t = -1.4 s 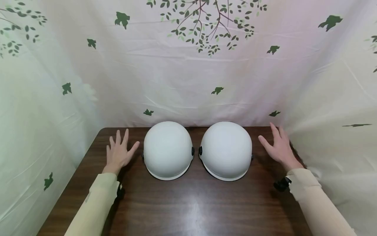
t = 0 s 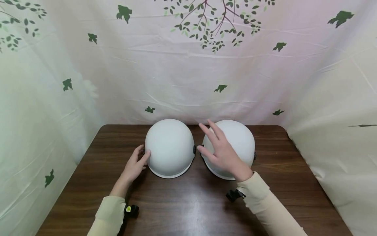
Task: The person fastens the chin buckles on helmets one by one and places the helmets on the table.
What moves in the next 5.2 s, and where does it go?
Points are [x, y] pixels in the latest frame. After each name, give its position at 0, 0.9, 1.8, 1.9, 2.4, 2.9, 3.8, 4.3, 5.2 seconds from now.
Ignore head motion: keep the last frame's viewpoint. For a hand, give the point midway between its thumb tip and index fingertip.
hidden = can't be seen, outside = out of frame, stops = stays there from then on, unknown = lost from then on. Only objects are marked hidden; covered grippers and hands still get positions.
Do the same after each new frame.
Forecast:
left hand: [147, 148] [148, 149] [149, 150] [149, 151] [148, 150] [148, 149] [146, 142] [140, 140] [149, 138]
right hand: [202, 137] [180, 147] [181, 148] [181, 148] [182, 148] [184, 148] [188, 146] stops

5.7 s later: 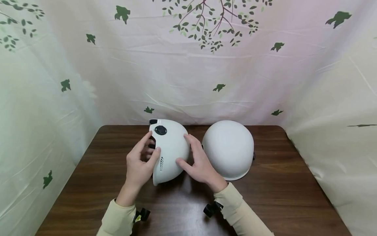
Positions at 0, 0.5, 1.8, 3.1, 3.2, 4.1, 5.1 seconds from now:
left hand: [157, 142] [159, 145] [173, 160] [136, 152] [136, 152] [140, 135] [142, 129]
right hand: [183, 148] [182, 149] [188, 143] [198, 149] [199, 147] [179, 145] [172, 166]

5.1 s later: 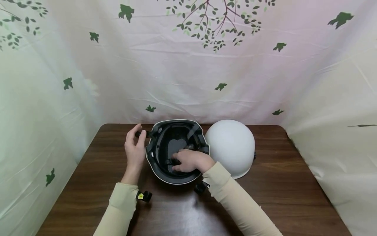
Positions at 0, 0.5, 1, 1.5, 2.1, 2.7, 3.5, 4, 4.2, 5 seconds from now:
left hand: [144, 128] [148, 128] [152, 126] [160, 128] [167, 132] [170, 136] stops
right hand: [173, 165] [173, 163] [181, 162] [180, 156] [177, 145] [177, 144] [177, 137] [181, 131] [183, 133] [180, 136]

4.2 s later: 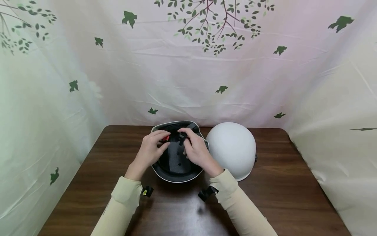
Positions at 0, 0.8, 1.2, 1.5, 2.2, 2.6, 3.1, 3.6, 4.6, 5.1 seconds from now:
right hand: [184, 134] [181, 137] [178, 138] [178, 137] [178, 140] [178, 142] stops

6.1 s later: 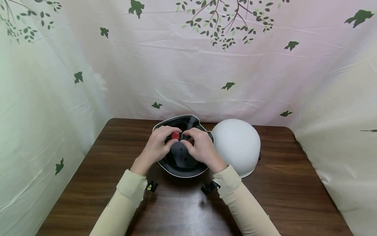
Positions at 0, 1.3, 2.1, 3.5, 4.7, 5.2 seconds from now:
left hand: [181, 136] [165, 142] [160, 152] [150, 148] [156, 151] [160, 152]
right hand: [184, 138] [201, 137] [207, 137] [205, 140] [196, 141] [197, 140]

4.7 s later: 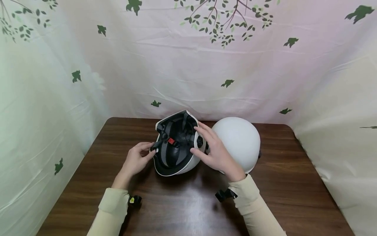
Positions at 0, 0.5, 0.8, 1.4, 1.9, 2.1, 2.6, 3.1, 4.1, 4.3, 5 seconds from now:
white helmet with black chin strap: [178, 144] [182, 142] [184, 143] [183, 143] [183, 142] [182, 143] [183, 142] [183, 141] [183, 142] stops
left hand: [156, 149] [160, 151] [163, 152] [164, 153] [163, 150] [166, 143] [185, 135] [186, 137] [184, 137] [183, 137] [177, 135]

